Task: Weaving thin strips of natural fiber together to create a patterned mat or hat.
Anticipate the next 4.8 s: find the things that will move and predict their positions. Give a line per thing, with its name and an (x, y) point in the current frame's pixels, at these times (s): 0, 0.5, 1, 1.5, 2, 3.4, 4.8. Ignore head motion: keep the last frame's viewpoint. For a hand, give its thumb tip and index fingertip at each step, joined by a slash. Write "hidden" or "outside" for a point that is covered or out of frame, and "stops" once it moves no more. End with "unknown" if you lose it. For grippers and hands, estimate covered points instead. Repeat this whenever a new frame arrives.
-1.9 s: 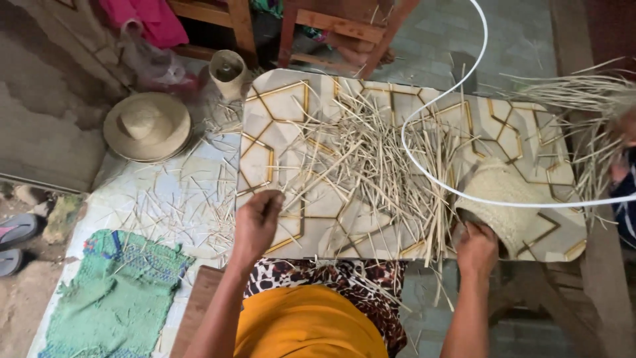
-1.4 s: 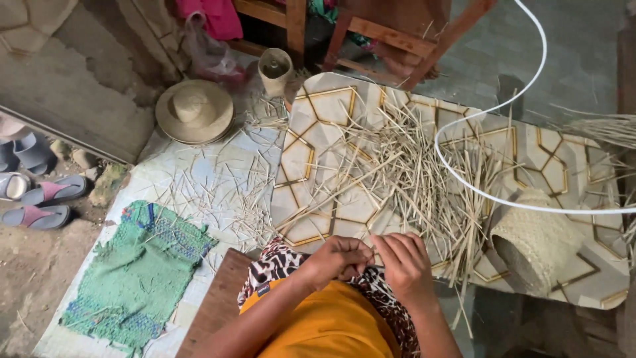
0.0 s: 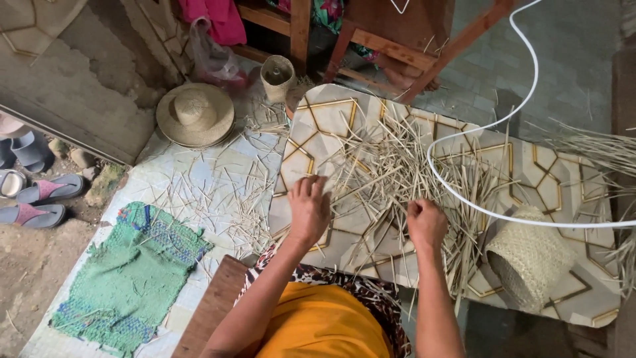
thin dried fiber strip: (409, 227) (397, 251) (401, 238) (373, 229) (354, 232) (365, 242) (356, 243)
left hand: (329, 196)/(329, 181) (380, 245)/(387, 252) (356, 227)/(374, 224) (357, 235)/(365, 238) (345, 243)/(340, 245) (349, 258)/(346, 261) (351, 249)/(353, 257)
right hand: (410, 207)/(411, 209) (401, 257)/(405, 253) (426, 262)/(434, 252) (375, 242)/(376, 229) (360, 219)/(359, 215) (394, 231)/(386, 224) (368, 241)/(362, 234)

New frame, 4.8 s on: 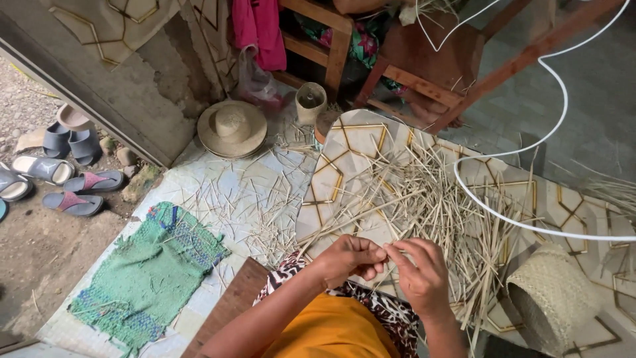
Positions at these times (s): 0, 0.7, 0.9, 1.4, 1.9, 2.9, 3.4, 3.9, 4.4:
thin dried fiber strip: (386, 252) (397, 254) (397, 256) (418, 265) (407, 255) (394, 269) (363, 220) (358, 219) hidden
left hand: (382, 255)/(382, 263) (392, 250)/(393, 259) (392, 259)/(391, 265) (398, 269)/(403, 270) (399, 254)/(405, 247) (386, 241)/(389, 240) (358, 220)/(360, 218) (358, 224)/(356, 226) (360, 232)/(359, 233)
right hand: (396, 253)/(391, 244) (406, 259)/(406, 248) (406, 262)/(406, 248) (436, 247)/(441, 242) (413, 260)/(419, 251) (416, 317)/(419, 313) (453, 321)/(445, 319) (444, 237)/(468, 240) (477, 242)/(517, 244)

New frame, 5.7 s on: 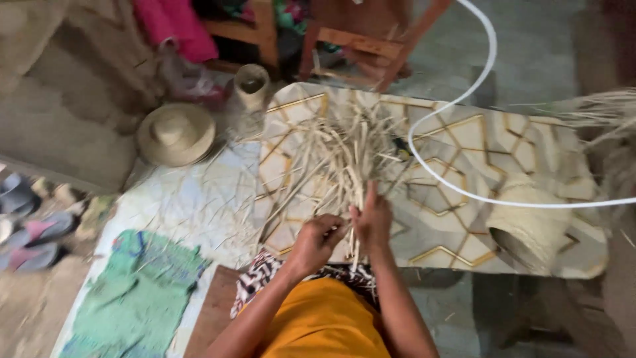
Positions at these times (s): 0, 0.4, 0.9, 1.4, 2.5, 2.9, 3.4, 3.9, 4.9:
tied bundle of dried fiber strips: (362, 194) (423, 190) stops
thin dried fiber strip: hidden (353, 227) (367, 235) (367, 245) (359, 240) (359, 241) (363, 247) (362, 237) (368, 236)
left hand: (347, 228)/(346, 227) (350, 228)/(352, 231) (365, 241)/(365, 245) (362, 245)/(362, 250) (358, 245)/(358, 249) (356, 244)/(353, 251) (358, 253)/(358, 252) (356, 231)/(355, 235) (363, 246)/(366, 246)
right hand: (350, 207)/(375, 182) (412, 208)/(426, 186) (370, 230)/(365, 226) (376, 230)/(376, 227) (366, 239)/(358, 234) (364, 244)/(360, 232) (369, 250)/(368, 243) (372, 251)/(372, 240) (374, 249)/(371, 235)

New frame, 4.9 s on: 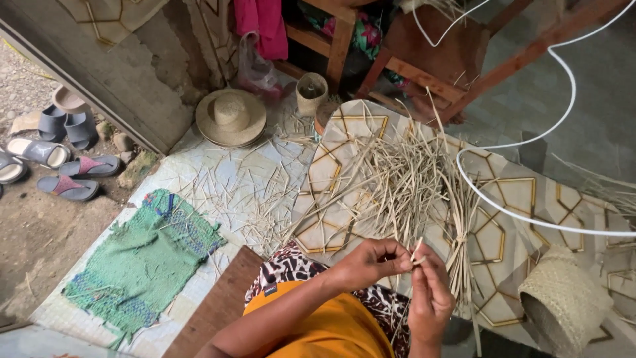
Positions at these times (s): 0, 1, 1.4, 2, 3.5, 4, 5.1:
thin dried fiber strip: (413, 259) (412, 275) (407, 268) (401, 265) (404, 266) (399, 263) (386, 251)
left hand: (408, 267)/(409, 267) (407, 277)/(406, 274) (404, 267)/(404, 267) (398, 262)/(396, 262) (396, 271)/(406, 260) (394, 259)/(399, 262) (354, 240)/(364, 245)
right hand: (415, 273)/(417, 259) (416, 277)/(413, 270) (410, 275)/(398, 277) (403, 272)/(408, 264) (416, 267)/(420, 265) (402, 266)/(402, 253) (407, 272)/(409, 270)

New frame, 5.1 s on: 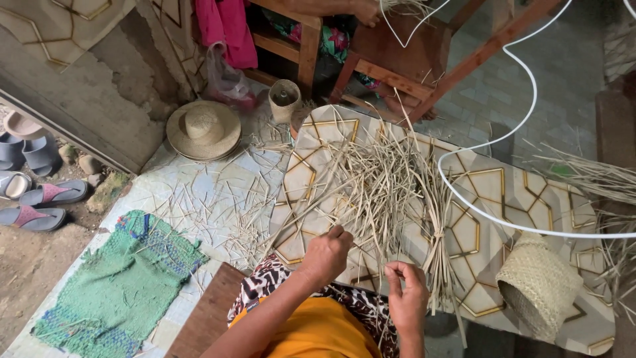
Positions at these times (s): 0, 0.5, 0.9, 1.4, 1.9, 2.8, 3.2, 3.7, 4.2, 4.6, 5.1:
thin dried fiber strip: (366, 253) (370, 254) (376, 256) (382, 259) (379, 258) (376, 265) (374, 267) (392, 261) (379, 265) (383, 265) (386, 273)
left hand: (333, 245)/(344, 249) (330, 244)/(344, 242) (348, 242)/(349, 249) (350, 248)/(355, 250) (349, 245)/(351, 249) (368, 264)/(367, 267) (362, 265)/(360, 270) (348, 251)/(355, 258) (375, 264)/(374, 272) (379, 265)/(380, 276) (375, 273)/(372, 281)
right hand: (388, 272)/(390, 269) (399, 273)/(401, 269) (405, 273)/(408, 270) (411, 275)/(413, 272) (408, 275)/(409, 274) (375, 276)/(379, 265) (376, 277)/(380, 270) (425, 276)/(434, 265) (383, 272)/(383, 257) (386, 269)/(388, 258) (401, 265)/(403, 258)

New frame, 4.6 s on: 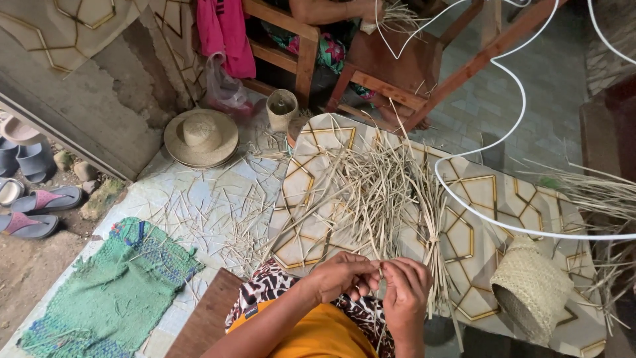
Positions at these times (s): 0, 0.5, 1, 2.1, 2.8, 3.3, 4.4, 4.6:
thin dried fiber strip: (381, 268) (384, 276) (380, 281) stops
right hand: (384, 272)/(386, 261) (398, 269)/(400, 262) (445, 277)/(449, 268) (433, 276)/(438, 266) (435, 276)/(442, 267) stops

